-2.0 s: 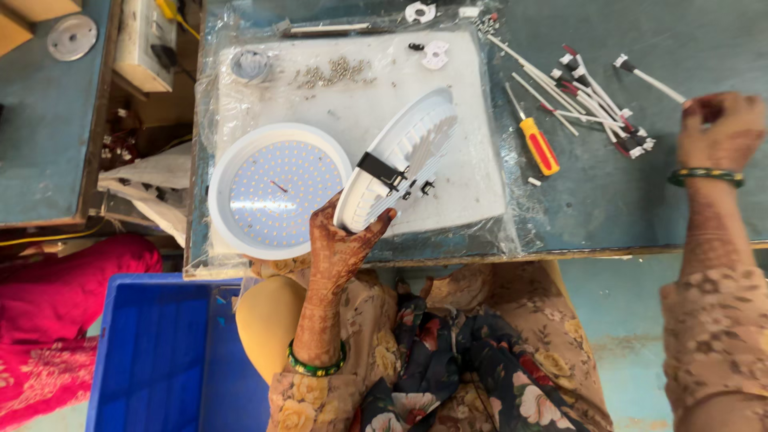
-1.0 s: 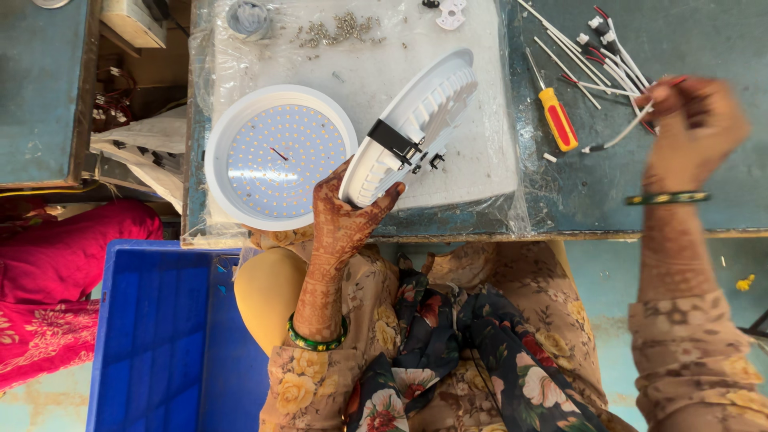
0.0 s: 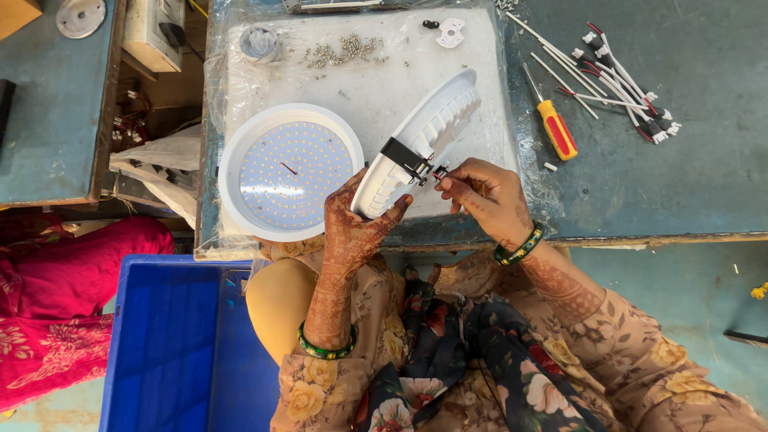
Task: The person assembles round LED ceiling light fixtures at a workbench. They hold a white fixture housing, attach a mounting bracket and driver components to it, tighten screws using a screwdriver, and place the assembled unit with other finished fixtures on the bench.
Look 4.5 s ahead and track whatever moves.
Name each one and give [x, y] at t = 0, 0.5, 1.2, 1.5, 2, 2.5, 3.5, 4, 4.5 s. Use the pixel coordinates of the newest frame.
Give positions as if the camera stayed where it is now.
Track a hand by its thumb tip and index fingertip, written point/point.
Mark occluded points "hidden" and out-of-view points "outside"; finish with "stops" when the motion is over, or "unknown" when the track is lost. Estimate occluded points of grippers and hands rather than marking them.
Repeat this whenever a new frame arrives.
round white LED fixture: [416, 144] [411, 143] [409, 144] [409, 144] [417, 144] [445, 156] [457, 146] [451, 152] [469, 173]
white connector cable with red leads: [446, 180] [441, 176] [434, 175] [453, 187] [437, 168] [491, 231] [494, 216] hidden hidden
left hand: [407, 199]/[392, 174] [402, 199]/[388, 176] [400, 200]/[386, 177] [401, 199]/[387, 177] [408, 200]/[394, 177] [426, 205]/[419, 180] [434, 199]/[432, 174] [431, 208]/[429, 178] [441, 240]/[458, 197]
right hand: [447, 185]/[444, 188] [444, 178]/[441, 174] [433, 177]/[433, 174] [434, 178]/[435, 167] [438, 177]/[440, 170] [466, 178]/[466, 177] [473, 175]/[486, 163] [470, 183]/[487, 155] [482, 199]/[496, 166]

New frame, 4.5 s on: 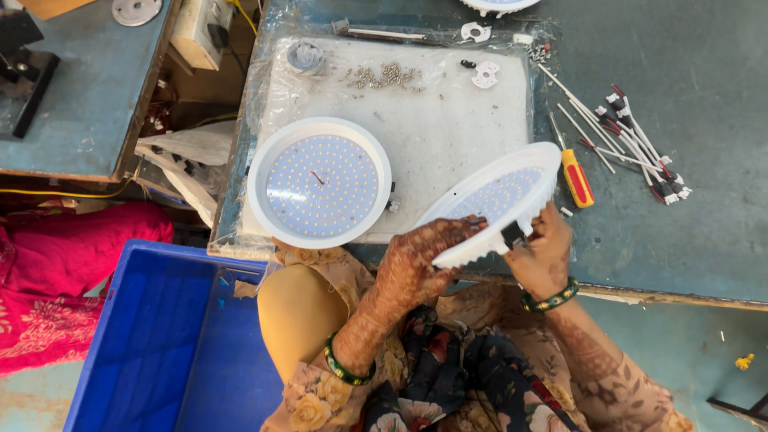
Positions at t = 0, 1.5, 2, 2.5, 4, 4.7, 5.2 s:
round white LED fixture: [490, 206] [512, 227] [505, 219] [507, 215] [497, 207] [499, 232] [494, 219]
white connector cable with red leads: hidden hidden hidden [494, 206] [484, 201] [485, 225] [479, 217]
left hand: [455, 268]/[479, 228] [475, 284]/[506, 261] [469, 278]/[499, 251] [468, 272]/[501, 248] [458, 273]/[495, 238] [462, 289]/[496, 262] [463, 274]/[495, 247]
right hand: [496, 233]/[514, 204] [544, 233]/[522, 221] [543, 235]/[512, 225] [551, 236]/[523, 223] [502, 238]/[508, 227] [534, 259]/[512, 219] [496, 258]/[504, 243]

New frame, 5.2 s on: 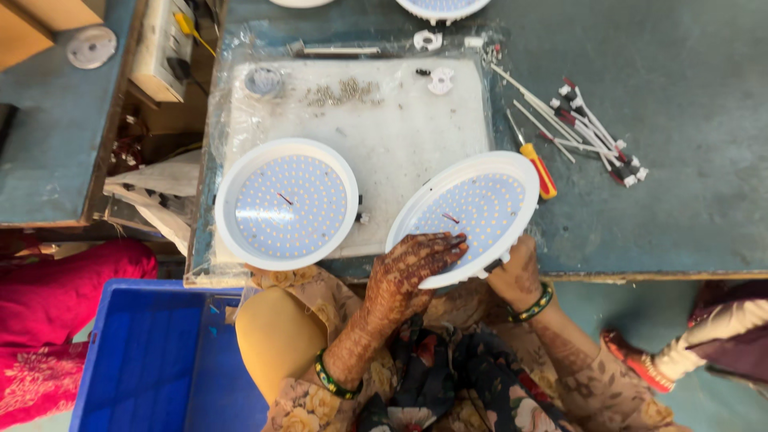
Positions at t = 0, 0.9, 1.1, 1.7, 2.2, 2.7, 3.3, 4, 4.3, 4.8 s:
round white LED fixture: [463, 220] [292, 172] [276, 184] [295, 184] stops
white connector cable with red leads: [451, 218] [345, 205] [338, 205] [365, 205] [291, 183] stops
left hand: [438, 278]/[463, 248] [313, 231]/[312, 205] [300, 238]/[307, 194] [330, 246]/[334, 193] [410, 232]/[410, 210] [436, 233]/[437, 209] [435, 224]/[436, 208] stops
right hand: [473, 257]/[479, 241] [453, 283]/[440, 285] [444, 316]/[440, 309] [449, 307]/[456, 280] [447, 300]/[455, 274] [446, 303]/[450, 274] [447, 303]/[448, 276] stops

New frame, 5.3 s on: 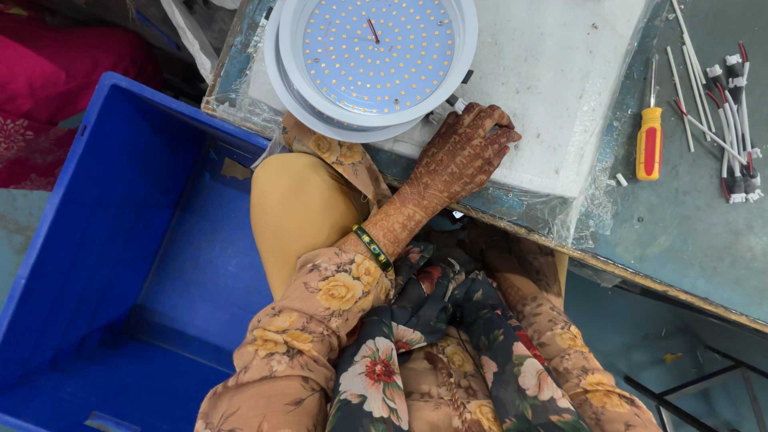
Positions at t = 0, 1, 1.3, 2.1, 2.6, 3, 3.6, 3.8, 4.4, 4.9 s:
left hand: [502, 153]/[513, 138] [514, 145]/[524, 131] [514, 142]/[525, 131] [500, 137]/[513, 131] [492, 144]/[509, 137] [497, 146]/[512, 137] [500, 146]/[512, 138] [500, 144]/[511, 135] [494, 147]/[509, 139] [493, 151]/[510, 142]
right hand: [452, 244]/[458, 219] [410, 205]/[411, 181] [415, 211]/[417, 189] [428, 241]/[427, 224] [443, 233]/[456, 209] [439, 226]/[450, 205] [434, 221]/[441, 202] [434, 227]/[440, 207] [453, 254]/[451, 235] [488, 232]/[476, 221]

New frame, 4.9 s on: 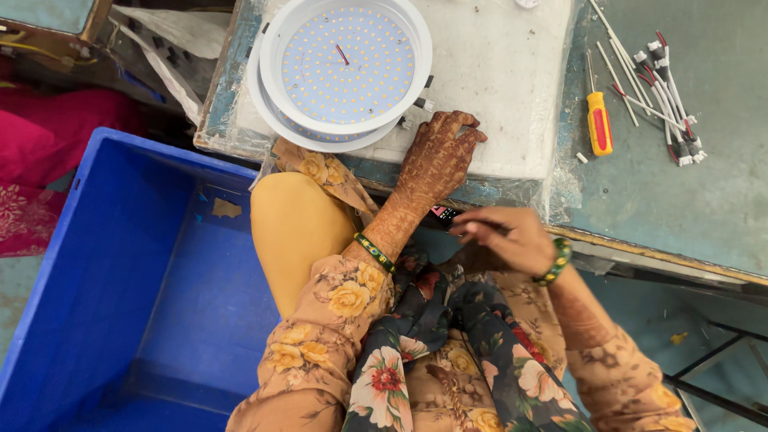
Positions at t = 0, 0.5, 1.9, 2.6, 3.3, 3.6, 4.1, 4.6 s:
round white LED fixture: hidden hidden hidden [516, 93] [495, 78] [499, 81] [492, 80] [507, 89]
yellow and red screwdriver: [598, 115] [598, 115] [598, 115] [598, 115] [612, 119] [560, 188] [545, 192] [560, 195]
left hand: [466, 150]/[479, 140] [468, 151]/[480, 141] [497, 145]/[480, 112] [473, 134]/[455, 87] [475, 122]/[459, 102] [478, 134]/[463, 121] [471, 133]/[457, 124] [481, 147]/[472, 125]
right hand: [473, 224]/[460, 216] [558, 44]/[551, 46] unknown

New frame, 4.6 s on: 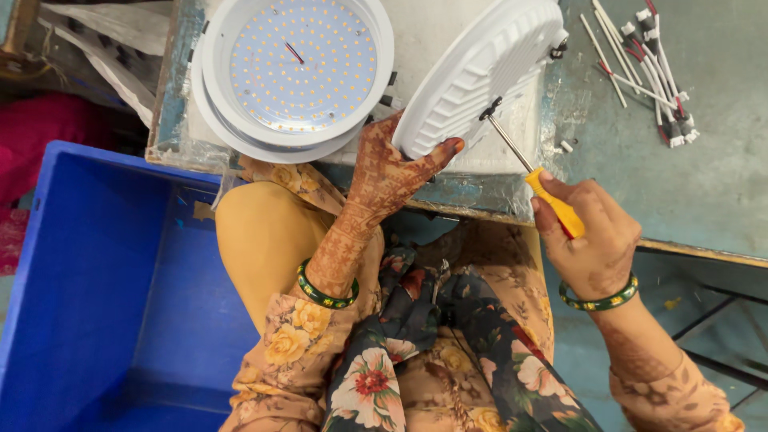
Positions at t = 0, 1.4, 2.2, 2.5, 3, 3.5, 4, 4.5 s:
yellow and red screwdriver: [544, 191] [553, 170] [513, 146] [508, 144] [590, 117] [580, 120] stops
white connector cable with red leads: hidden hidden hidden hidden hidden hidden [627, 72] [666, 58]
right hand: [537, 199]/[552, 188] [552, 182]/[567, 165] [514, 164]/[499, 119] [512, 166]/[498, 112] [580, 128]/[586, 82] [601, 96]/[616, 69] [632, 89]/[634, 81] [677, 41]/[684, 35]

